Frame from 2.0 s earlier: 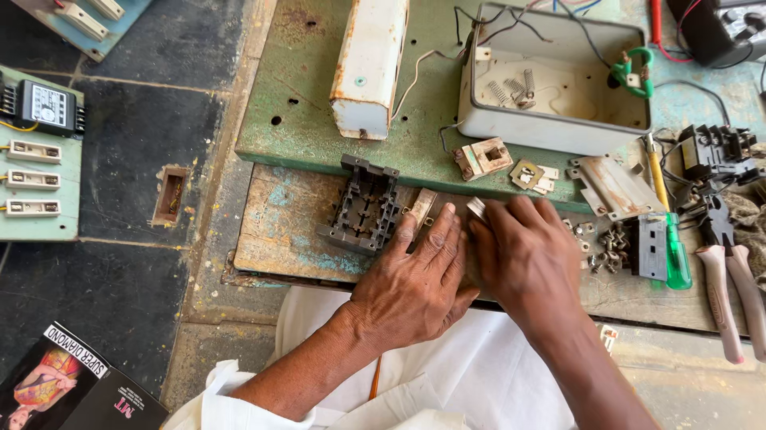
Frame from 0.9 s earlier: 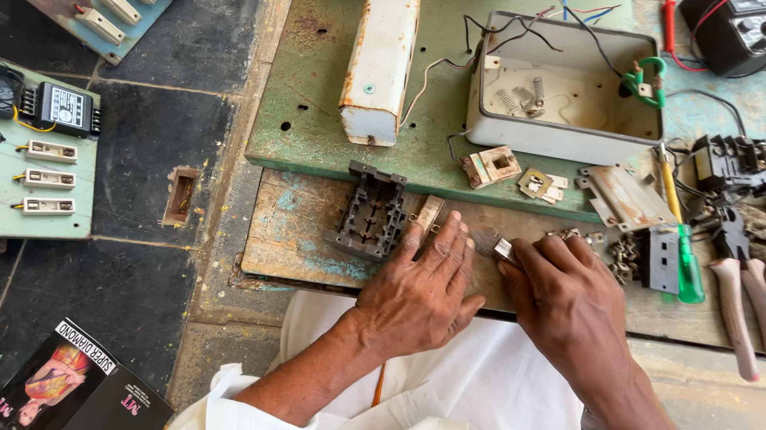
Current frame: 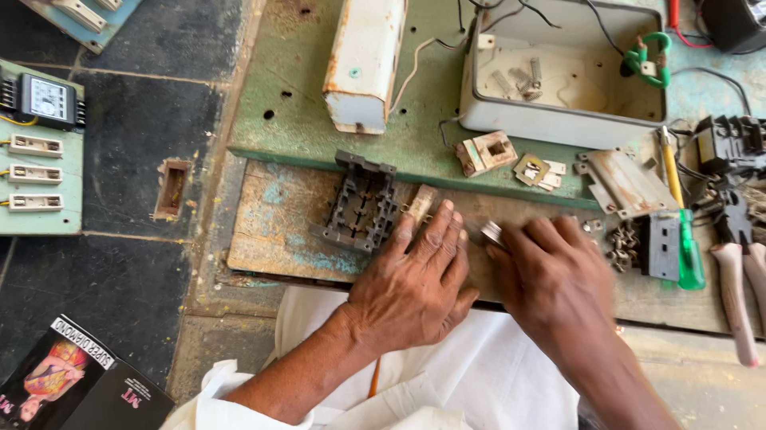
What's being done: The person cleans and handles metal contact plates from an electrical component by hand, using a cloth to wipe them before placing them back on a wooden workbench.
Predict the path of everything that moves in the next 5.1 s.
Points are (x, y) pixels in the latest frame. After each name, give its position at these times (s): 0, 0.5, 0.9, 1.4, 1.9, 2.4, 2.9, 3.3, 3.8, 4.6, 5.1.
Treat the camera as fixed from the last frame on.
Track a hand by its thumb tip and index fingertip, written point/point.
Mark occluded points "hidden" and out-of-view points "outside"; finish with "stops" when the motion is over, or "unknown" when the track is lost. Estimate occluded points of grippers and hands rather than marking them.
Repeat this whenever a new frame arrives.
E-shaped metal contactor core: (494, 234) (476, 219) (475, 219) (472, 215) (483, 222) (486, 219) (510, 278) (479, 280) (470, 272) (489, 264) (489, 259)
small grey piece of emery cloth: (476, 233) (476, 233) (476, 233) (476, 233) (476, 233) (476, 233) (476, 233) (476, 233) (476, 233) (548, 260) (535, 274)
left hand: (471, 292)/(456, 236) (474, 297)/(453, 245) (475, 298)/(454, 247) (473, 297)/(454, 246) (474, 295)/(457, 237) (474, 298)/(459, 241) (528, 339)/(514, 230) (490, 318)/(473, 235) (474, 309)/(461, 235) (496, 296)/(473, 236) (475, 273)/(479, 228)
right hand: (494, 249)/(499, 234) (470, 236)/(483, 229) (471, 238)/(484, 231) (475, 235)/(483, 224) (480, 238)/(491, 230) (486, 234)/(494, 215) (535, 255)/(496, 251) (510, 251)/(529, 225) (488, 248)/(512, 216) (589, 252)/(531, 234) (504, 280)/(521, 259)

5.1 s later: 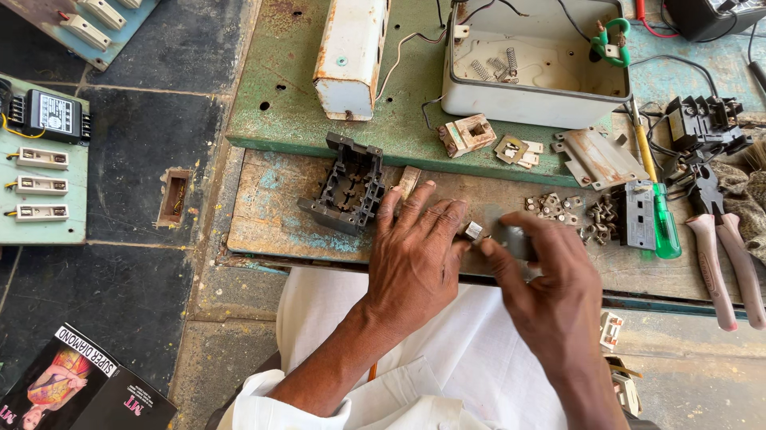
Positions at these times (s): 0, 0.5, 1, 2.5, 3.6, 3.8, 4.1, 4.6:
small grey piece of emery cloth: (515, 240) (491, 245) (473, 230) (473, 232) (471, 233) (469, 220) stops
left hand: (460, 246)/(459, 201) (458, 241)/(454, 208) (452, 235)/(449, 211) (451, 233)/(451, 216) (457, 236)/(451, 212) (451, 238)/(449, 213) stops
right hand: (485, 246)/(501, 227) (473, 251)/(489, 228) (475, 247)/(481, 220) (474, 254)/(488, 224) (465, 256)/(480, 230) (467, 245)/(480, 220) (464, 253)/(482, 222) (468, 246)/(482, 215)

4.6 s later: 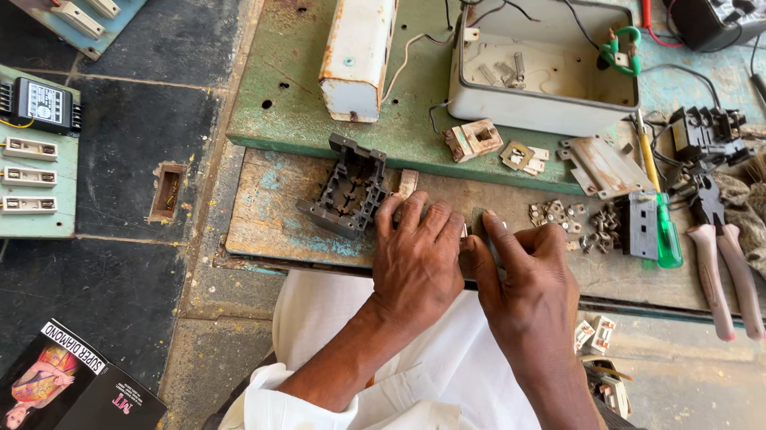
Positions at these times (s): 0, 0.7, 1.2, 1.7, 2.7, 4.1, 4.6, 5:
small grey piece of emery cloth: (479, 225) (482, 243) (480, 237) (483, 231) (474, 249) (474, 244) (481, 238) (475, 244)
right hand: (474, 249)/(489, 218) (476, 267)/(493, 235) (471, 261)/(491, 231) (473, 255)/(489, 226) (471, 270)/(487, 237) (469, 270)/(485, 238) (471, 262)/(487, 231) (468, 267)/(485, 236)

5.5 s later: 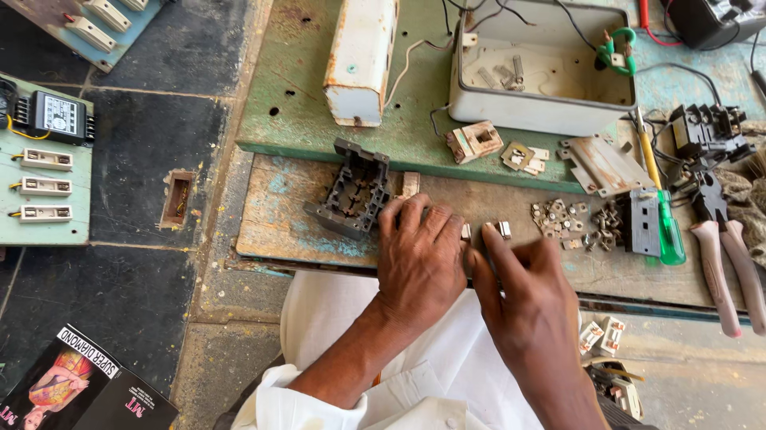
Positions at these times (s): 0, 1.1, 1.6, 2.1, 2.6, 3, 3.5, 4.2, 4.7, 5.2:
small grey piece of emery cloth: (479, 239) (481, 235) (487, 247) (487, 227) (488, 238) (484, 224) (483, 238) (491, 233) (487, 235) (482, 249)
right hand: (471, 262)/(486, 231) (474, 258)/(489, 227) (479, 267)/(495, 233) (484, 250)/(497, 220) (483, 256)/(497, 226) (480, 250)/(493, 220) (478, 258)/(492, 227) (487, 253)/(499, 223) (477, 254)/(493, 225) (477, 271)/(491, 239)

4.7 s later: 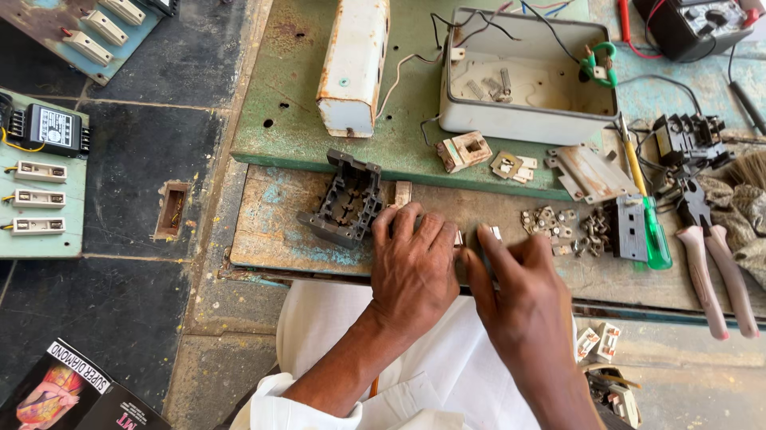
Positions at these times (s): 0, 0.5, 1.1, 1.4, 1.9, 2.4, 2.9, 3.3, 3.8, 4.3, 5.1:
small grey piece of emery cloth: (475, 241) (470, 255) (470, 258) (496, 278) (499, 234) (494, 249) (491, 245) (492, 247) (492, 254) (491, 236) (488, 247)
left hand: (450, 248)/(449, 226) (453, 244)/(452, 224) (455, 248)/(451, 226) (460, 247)/(450, 226) (470, 247)/(466, 226) (463, 242)/(464, 222) (463, 242)/(462, 232) (461, 243)/(461, 228) (462, 245)/(463, 230) (457, 245)/(464, 226) (453, 251)/(463, 228)
right hand: (466, 261)/(480, 232) (465, 277)/(479, 245) (464, 277)/(480, 245) (481, 286)/(490, 259) (494, 250)/(506, 223) (489, 269)/(502, 239) (488, 268)/(500, 236) (488, 266)/(499, 238) (487, 273)/(500, 242) (488, 255)/(500, 229) (483, 265)/(496, 237)

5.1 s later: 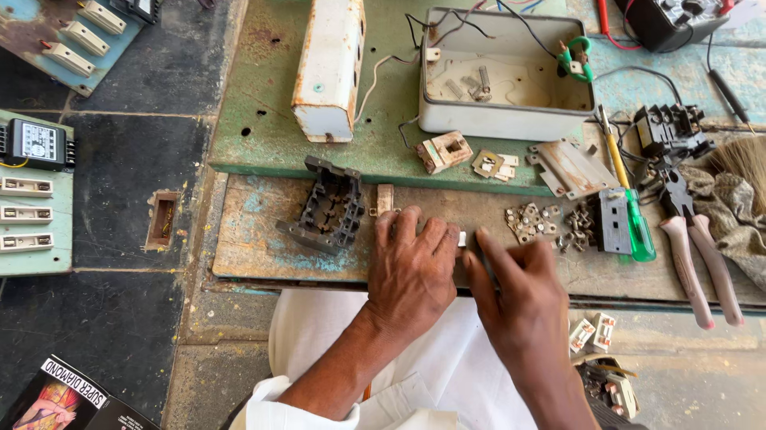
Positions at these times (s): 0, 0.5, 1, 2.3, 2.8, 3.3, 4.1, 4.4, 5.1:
small grey piece of emery cloth: (474, 245) (477, 256) (477, 238) (517, 251) (474, 236) (469, 240) (472, 253) (480, 253) (475, 236)
left hand: (441, 251)/(450, 227) (453, 246)/(452, 226) (446, 248)/(453, 225) (471, 256)/(435, 220) (448, 245)/(446, 232) (442, 244)/(445, 236) (439, 244)/(444, 234) (438, 243)/(444, 233) (445, 245)/(445, 232)
right hand: (470, 263)/(482, 235) (471, 277)/(485, 246) (472, 257)/(480, 230) (503, 264)/(521, 234) (466, 255)/(481, 225) (466, 258)/(478, 230) (467, 271)/(481, 242) (474, 269)/(489, 243) (473, 255)/(488, 233)

